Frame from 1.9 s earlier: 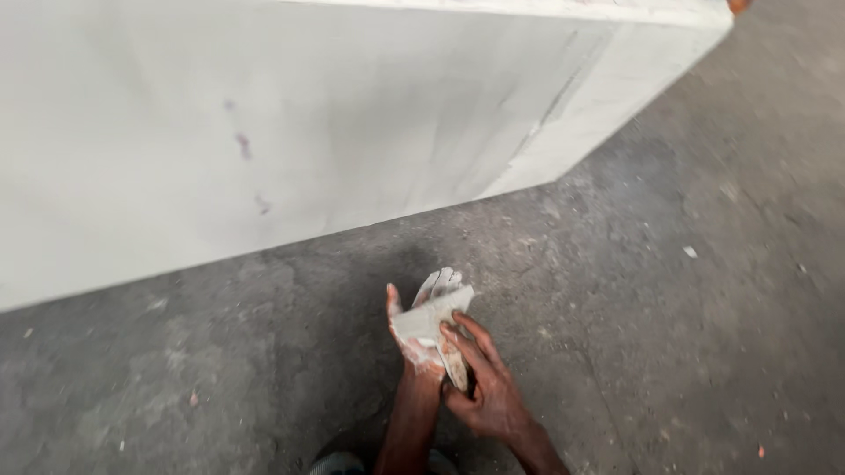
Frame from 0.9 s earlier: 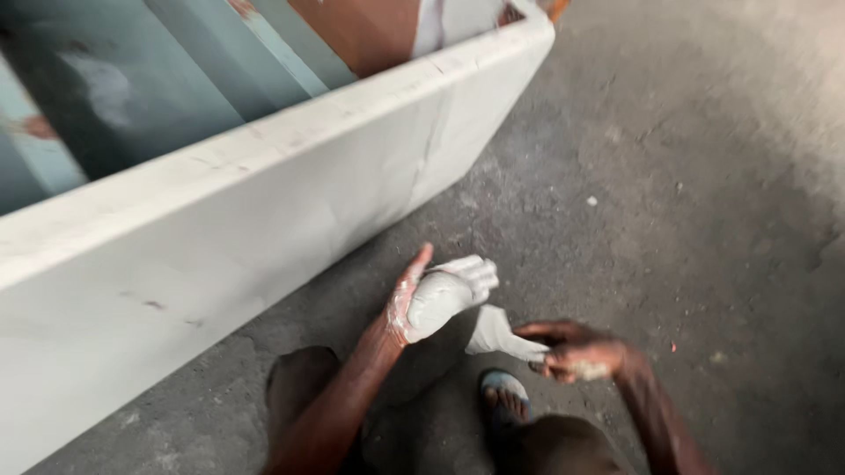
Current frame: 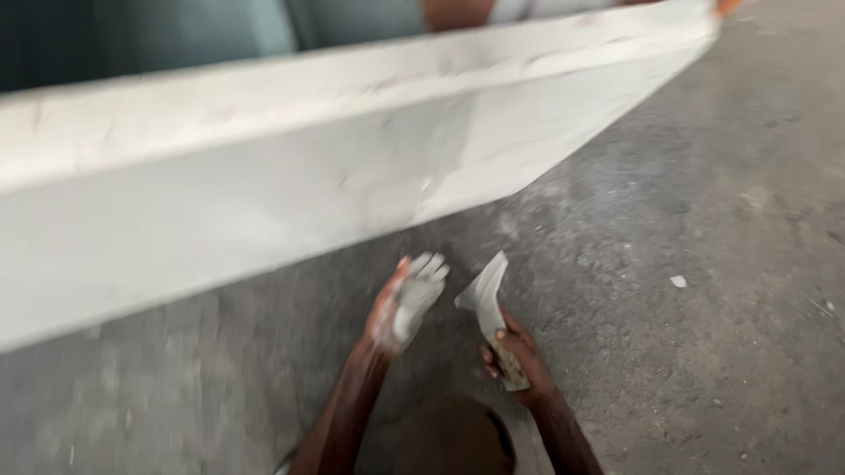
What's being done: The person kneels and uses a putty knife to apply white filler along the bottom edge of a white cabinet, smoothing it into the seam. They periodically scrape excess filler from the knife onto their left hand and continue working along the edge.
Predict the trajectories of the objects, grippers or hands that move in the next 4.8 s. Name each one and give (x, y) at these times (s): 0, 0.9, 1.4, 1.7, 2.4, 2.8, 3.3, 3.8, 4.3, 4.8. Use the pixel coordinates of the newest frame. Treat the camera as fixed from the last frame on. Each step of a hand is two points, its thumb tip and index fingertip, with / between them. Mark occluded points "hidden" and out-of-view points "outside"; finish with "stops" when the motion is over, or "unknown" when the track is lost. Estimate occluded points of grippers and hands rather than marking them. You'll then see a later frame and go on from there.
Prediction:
wide T-shaped putty knife: (491, 318) (510, 134) (482, 41) (475, 32) (430, 259) (463, 296) (492, 202) (457, 136) (413, 246) (454, 303)
left hand: (400, 260)/(428, 254) (379, 261)/(411, 263) (363, 276)/(394, 278) (362, 277)/(394, 279) (366, 227)/(405, 219) (347, 243)/(401, 221) (319, 244)/(372, 235) (313, 254)/(356, 245) (328, 248)/(361, 244) (345, 245)/(404, 225)
right hand: (495, 328)/(487, 300) (495, 193)/(524, 140) (456, 103)/(491, 41) (444, 107)/(481, 46) (434, 311)/(443, 255) (465, 339)/(467, 286) (479, 243)/(494, 187) (429, 165)/(462, 129) (404, 282)/(424, 235) (446, 334)/(449, 287)

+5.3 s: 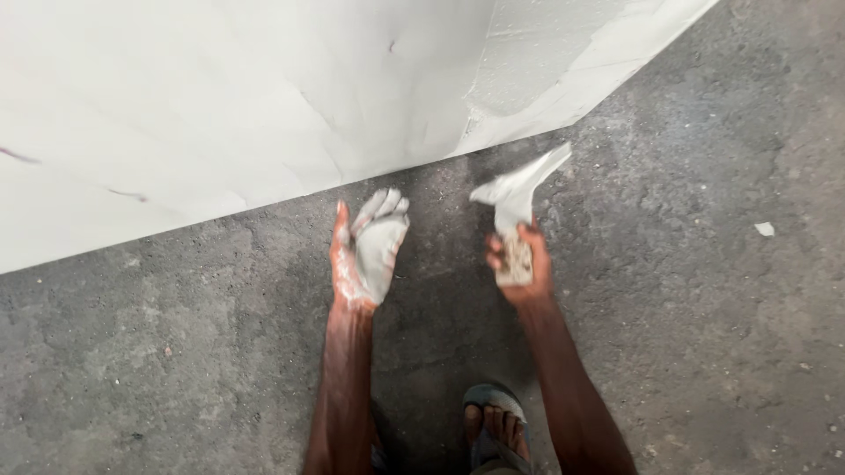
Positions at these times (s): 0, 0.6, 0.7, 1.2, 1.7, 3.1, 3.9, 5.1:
wide T-shaped putty knife: (514, 214) (453, 163) (433, 168) (497, 188) (449, 232) (601, 299) outside (523, 280)
left hand: (335, 205)/(383, 191) (295, 242)/(343, 225) (283, 241)/(332, 223) (307, 242)/(351, 227) (313, 245)/(351, 236) (521, 261)/(534, 265) (449, 274)/(467, 273) (388, 213)/(451, 178)
right hand: (520, 228)/(512, 215) (441, 164)/(465, 148) (415, 167)/(441, 154) (486, 202)/(503, 173) (460, 241)/(452, 220) (657, 321)/(597, 308) (625, 54)/outside (530, 323)/(522, 271)

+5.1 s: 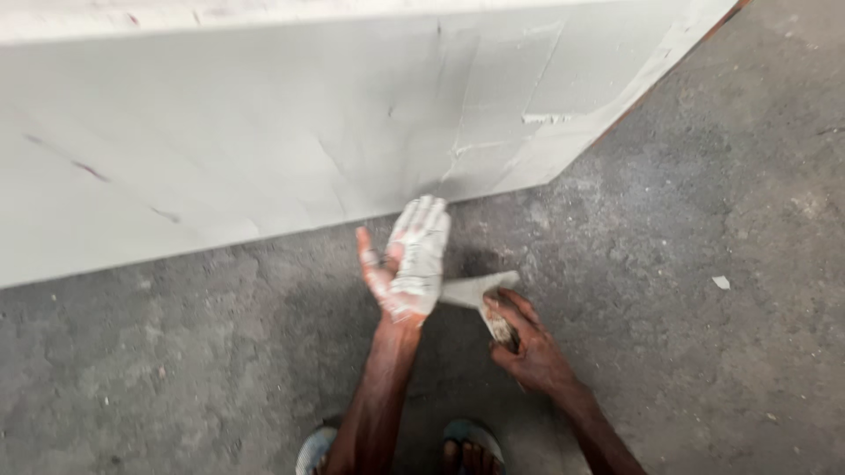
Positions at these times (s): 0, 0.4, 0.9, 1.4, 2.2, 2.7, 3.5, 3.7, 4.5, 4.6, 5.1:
wide T-shaped putty knife: (488, 302) (525, 109) (507, 57) (480, 178) (452, 311) (512, 76) (509, 248) (535, 315) (481, 248) (478, 230) (468, 219)
left hand: (361, 233)/(422, 203) (347, 270)/(393, 248) (356, 276)/(398, 258) (358, 251)/(389, 232) (332, 269)/(382, 228) (342, 271)/(388, 249) (353, 256)/(382, 241) (385, 265)/(439, 261) (305, 273)/(354, 246) (307, 278)/(355, 254) (312, 279)/(360, 261)
right hand: (495, 345)/(488, 294) (500, 177)/(535, 114) (482, 129)/(514, 65) (476, 239)/(492, 185) (471, 362)/(451, 304) (487, 144)/(525, 80) (501, 277)/(511, 230) (558, 355)/(521, 317) (505, 247)/(482, 241) (504, 228)/(479, 222) (492, 215)/(461, 206)

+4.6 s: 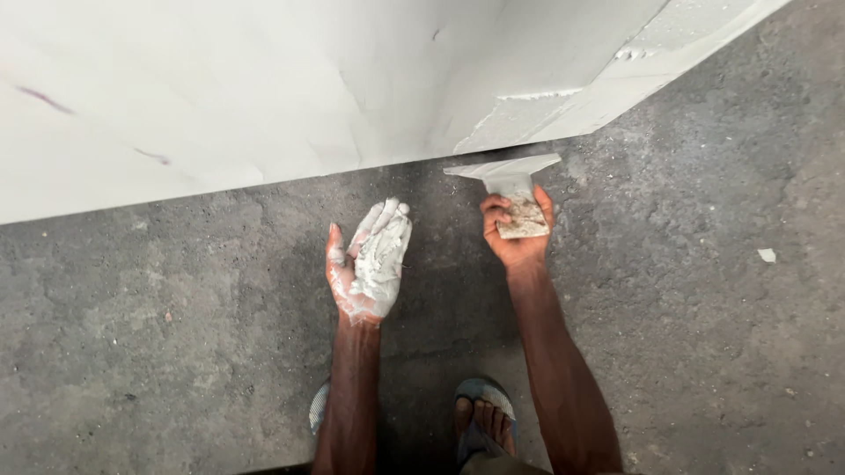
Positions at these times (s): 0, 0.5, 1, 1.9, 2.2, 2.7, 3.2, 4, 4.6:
wide T-shaped putty knife: (511, 190) (501, 178) (513, 168) (425, 278) (457, 272) (504, 180) (497, 171) (534, 255) (514, 288)
left hand: (330, 228)/(380, 207) (334, 231)/(384, 214) (337, 232)/(387, 216) (373, 230)/(419, 219) (310, 231)/(372, 192) (336, 233)/(385, 216) (341, 232)/(389, 218) (385, 225)/(438, 218) (376, 223)/(438, 201)
right hand: (539, 190)/(513, 181) (527, 175)/(494, 163) (531, 155)/(488, 158) (453, 328)/(452, 279) (468, 316)/(462, 273) (534, 181)/(492, 169) (522, 163)/(481, 162) (562, 274)/(520, 253) (516, 314)/(513, 266)

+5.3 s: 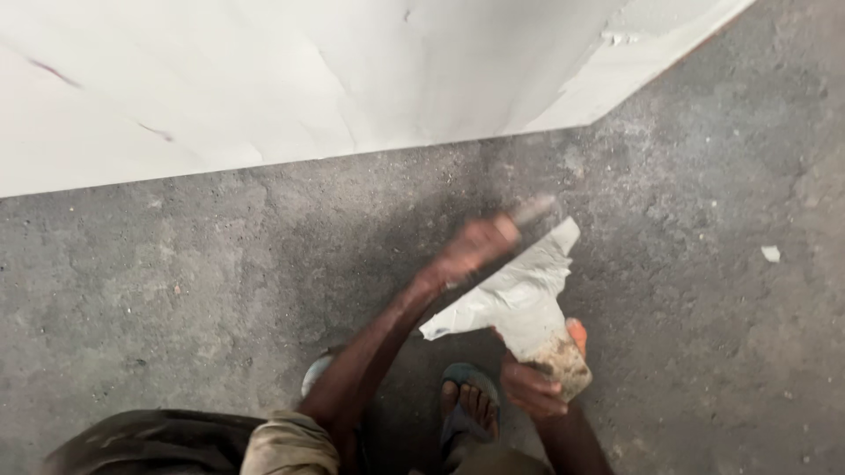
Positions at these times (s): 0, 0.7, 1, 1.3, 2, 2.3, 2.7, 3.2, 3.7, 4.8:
wide T-shaped putty knife: (526, 307) (436, 255) (419, 259) (433, 186) (421, 141) (446, 146) (449, 244) (491, 251) (557, 261) outside
left hand: (492, 220)/(529, 197) (366, 219)/(427, 198) (258, 223)/(321, 174) (231, 223)/(290, 186) (241, 228)/(297, 194) (259, 227)/(312, 202) (323, 220)/(374, 206) (314, 195)/(370, 163) (435, 169)/(492, 165) (436, 221)/(466, 234)
right hand: (572, 320)/(491, 321) (447, 308)/(449, 257) (426, 293)/(423, 253) (456, 190)/(434, 179) (443, 139)/(413, 130) (471, 143)/(435, 125) (457, 273)/(432, 246) (485, 282)/(488, 234) (556, 288)/(554, 249) (771, 19)/outside

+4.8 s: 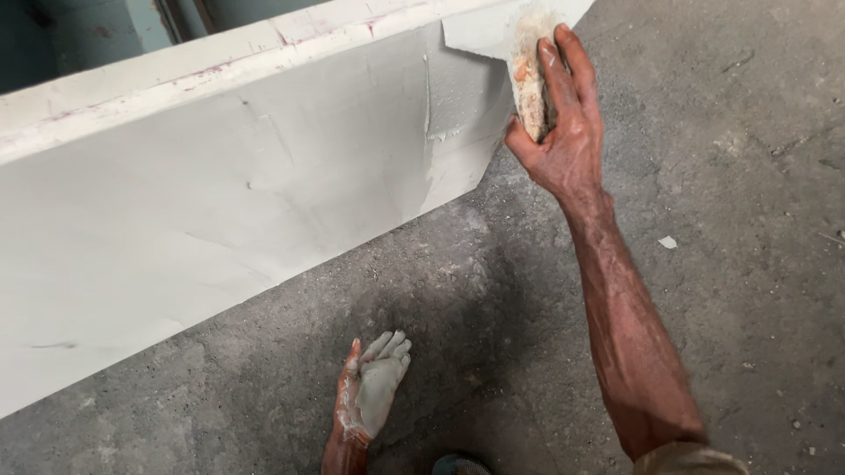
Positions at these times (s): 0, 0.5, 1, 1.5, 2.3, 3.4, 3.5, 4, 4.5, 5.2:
wide T-shaped putty knife: (528, 53) (509, 86) (477, 94) (483, 126) (430, 327) (510, 168) (507, 166) (491, 160) (455, 283) (445, 377)
left hand: (350, 343)/(390, 337) (366, 343)/(402, 342) (366, 338)/(405, 332) (354, 336)/(395, 327) (358, 300)/(395, 262) (341, 334)/(380, 320) (341, 335)/(378, 322) (340, 335)/(376, 322) (352, 301)/(387, 289) (363, 273)/(434, 266)
right hand: (517, 117)/(544, 49) (480, 132)/(520, 81) (475, 156)/(498, 89) (451, 166)/(485, 129) (451, 382)/(437, 330) (496, 192)/(520, 162) (494, 182)/(519, 156) (476, 163)/(500, 152) (446, 317)/(461, 262) (464, 406)/(448, 357)

